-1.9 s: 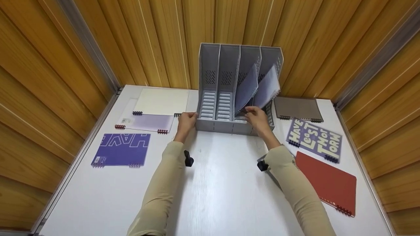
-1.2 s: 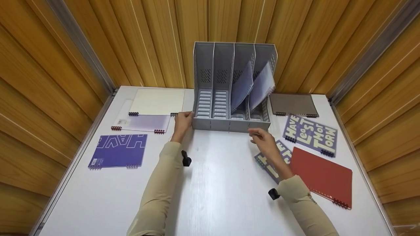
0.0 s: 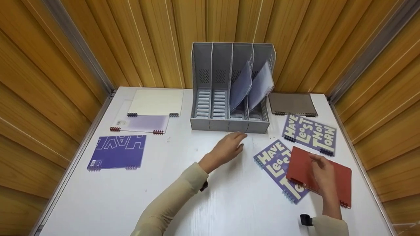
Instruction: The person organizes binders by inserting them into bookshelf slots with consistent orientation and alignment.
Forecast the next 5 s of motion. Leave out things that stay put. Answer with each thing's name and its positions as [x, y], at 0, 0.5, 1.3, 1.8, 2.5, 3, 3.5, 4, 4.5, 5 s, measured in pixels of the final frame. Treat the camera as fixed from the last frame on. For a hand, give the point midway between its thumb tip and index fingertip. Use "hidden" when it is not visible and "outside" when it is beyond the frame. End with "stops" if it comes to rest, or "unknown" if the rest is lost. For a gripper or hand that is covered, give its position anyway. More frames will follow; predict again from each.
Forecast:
red ring notebook: [319, 176] [318, 173] [318, 172] [314, 169] [315, 164] [314, 164] [314, 160] [309, 151] [306, 142] [296, 136]
left hand: [249, 141] [290, 173] [296, 182] [296, 184] [294, 181] [294, 180] [291, 180] [286, 174] [263, 154] [212, 120]
right hand: [316, 159] [340, 171] [351, 181] unknown

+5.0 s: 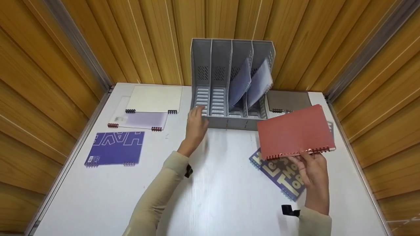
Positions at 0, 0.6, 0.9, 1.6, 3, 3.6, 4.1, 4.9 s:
red ring notebook: [295, 132] [278, 121] [273, 116] [264, 103] [242, 88] [238, 87] [240, 85] [240, 82]
left hand: [211, 116] [194, 111] stops
right hand: [307, 145] [291, 134] [285, 129] [274, 116] [245, 102] [240, 100] stops

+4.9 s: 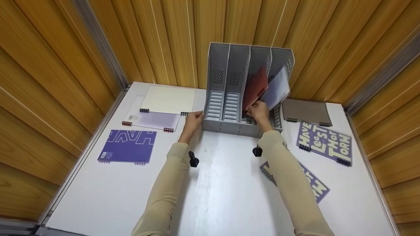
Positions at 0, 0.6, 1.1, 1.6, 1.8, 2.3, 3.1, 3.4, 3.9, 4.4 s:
purple notebook with bold cream lettering: [302, 176] [302, 176] [302, 176] [302, 176] [302, 176] [299, 180] [293, 160] stops
left hand: [207, 115] [207, 115] [223, 117] [264, 177] [273, 180] [278, 176] [269, 170] stops
right hand: [254, 106] [278, 122] [293, 149] [301, 162] [300, 167] [299, 173] [316, 177] [293, 172] [293, 167] [294, 167]

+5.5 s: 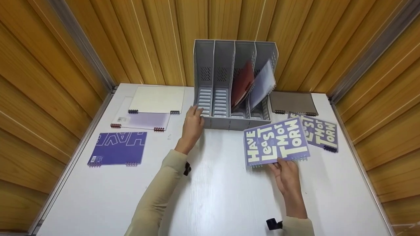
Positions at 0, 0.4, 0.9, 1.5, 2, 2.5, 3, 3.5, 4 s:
purple notebook with bold cream lettering: [276, 142] [274, 138] [267, 135] [259, 129] [254, 117] [247, 100] [235, 89] [227, 86] [225, 82]
left hand: [206, 115] [198, 112] stops
right hand: [284, 155] [283, 152] [275, 150] [266, 144] [260, 130] [251, 114] [239, 101] [231, 97] [227, 95]

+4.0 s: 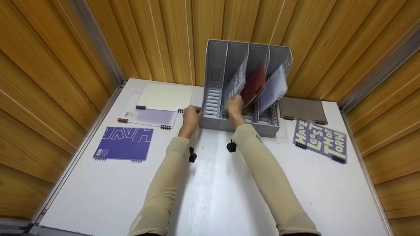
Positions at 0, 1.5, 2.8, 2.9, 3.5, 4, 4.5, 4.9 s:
purple notebook with white outline lettering: [124, 144] [124, 144] [124, 144] [124, 144] [124, 144] [124, 144] [130, 144] [137, 147]
left hand: [205, 113] [206, 112] [198, 116] [194, 120] [147, 141] [102, 159] [112, 164] [126, 167]
right hand: [236, 98] [235, 103] [214, 145] [213, 146] [203, 152] [192, 155] stops

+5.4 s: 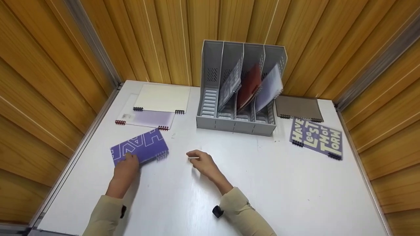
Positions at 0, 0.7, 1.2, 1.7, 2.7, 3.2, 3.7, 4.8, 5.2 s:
purple notebook with white outline lettering: [140, 149] [154, 151] [178, 142] [187, 139] [197, 138] [204, 130] [224, 122] [245, 108] [249, 96]
left hand: [136, 164] [158, 175] [182, 165] [194, 162] [201, 160] [209, 155] [203, 134] [202, 113] [201, 113]
right hand: [192, 158] [188, 159] [189, 156] [192, 150] [203, 149] [210, 141] [229, 134] [251, 119] [252, 107]

